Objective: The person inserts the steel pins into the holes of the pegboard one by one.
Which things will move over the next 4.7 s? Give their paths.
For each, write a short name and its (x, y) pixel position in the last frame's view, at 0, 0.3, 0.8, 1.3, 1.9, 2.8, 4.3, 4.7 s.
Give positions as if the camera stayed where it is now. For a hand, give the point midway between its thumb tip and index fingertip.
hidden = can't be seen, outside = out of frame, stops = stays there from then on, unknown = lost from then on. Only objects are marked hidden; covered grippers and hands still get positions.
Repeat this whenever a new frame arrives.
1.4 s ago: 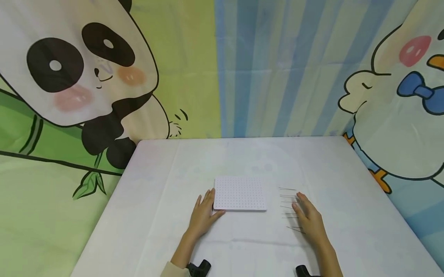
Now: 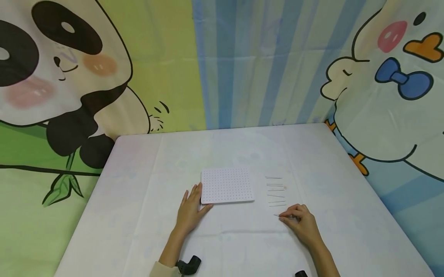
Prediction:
thin steel pin: (280, 215) (280, 215) (283, 207) (258, 186) (244, 193) stops
right hand: (280, 219) (280, 219) (281, 209) (257, 188) (245, 191) (243, 193) (278, 204) (279, 215)

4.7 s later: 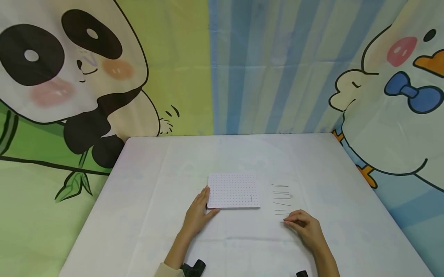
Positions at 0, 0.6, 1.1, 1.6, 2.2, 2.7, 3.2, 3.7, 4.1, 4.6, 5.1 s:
thin steel pin: (286, 222) (284, 222) (283, 217) (270, 191) (252, 194) stops
right hand: (285, 223) (283, 224) (284, 218) (271, 190) (253, 193) (249, 194) (249, 196) (250, 195) (261, 196) (281, 213) (279, 217)

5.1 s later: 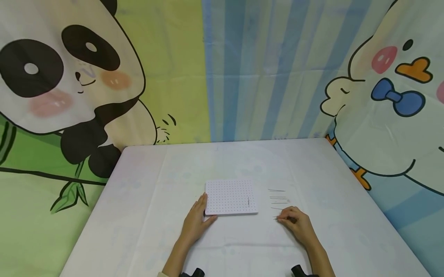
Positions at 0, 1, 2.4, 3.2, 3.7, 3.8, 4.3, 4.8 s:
thin steel pin: (279, 219) (275, 214) (247, 197) stops
right hand: (277, 221) (276, 216) (247, 196) (245, 198) (245, 199) (245, 199) (248, 199) (261, 201)

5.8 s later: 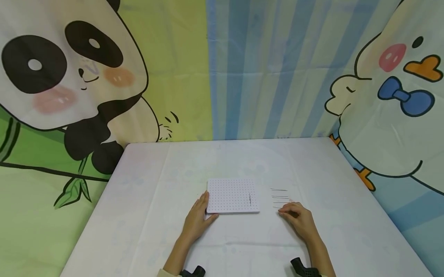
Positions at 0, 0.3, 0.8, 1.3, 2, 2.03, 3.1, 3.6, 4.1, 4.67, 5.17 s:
thin steel pin: (281, 212) (282, 212) (283, 212) (282, 212) (278, 190) (276, 190) (249, 192) stops
right hand: (279, 214) (281, 213) (282, 214) (282, 214) (278, 191) (276, 191) (248, 194) (248, 195) (248, 195) (252, 192) (277, 199)

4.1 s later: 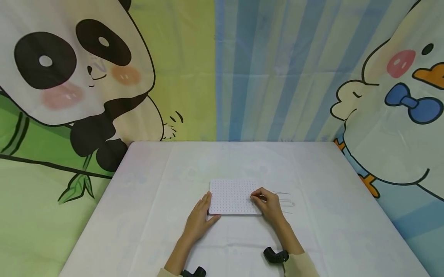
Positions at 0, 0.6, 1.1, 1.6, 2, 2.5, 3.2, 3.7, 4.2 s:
thin steel pin: (287, 212) (287, 212) (287, 212) (287, 212) (281, 210) (280, 210) (281, 205) (279, 199) (265, 192)
right hand: (250, 197) (255, 195) (279, 202) (280, 211) (279, 214) (279, 213) (281, 209) (280, 200) (266, 192)

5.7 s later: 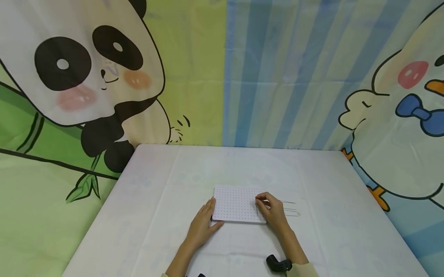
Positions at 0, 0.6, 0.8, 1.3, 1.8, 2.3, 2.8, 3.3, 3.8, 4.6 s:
thin steel pin: (291, 215) (291, 215) (291, 215) (291, 215) (289, 215) (287, 214) (286, 214) (286, 213) (284, 206) (263, 195)
right hand: (255, 201) (255, 201) (255, 201) (263, 199) (282, 208) (286, 215) (285, 216) (285, 216) (284, 208) (264, 194)

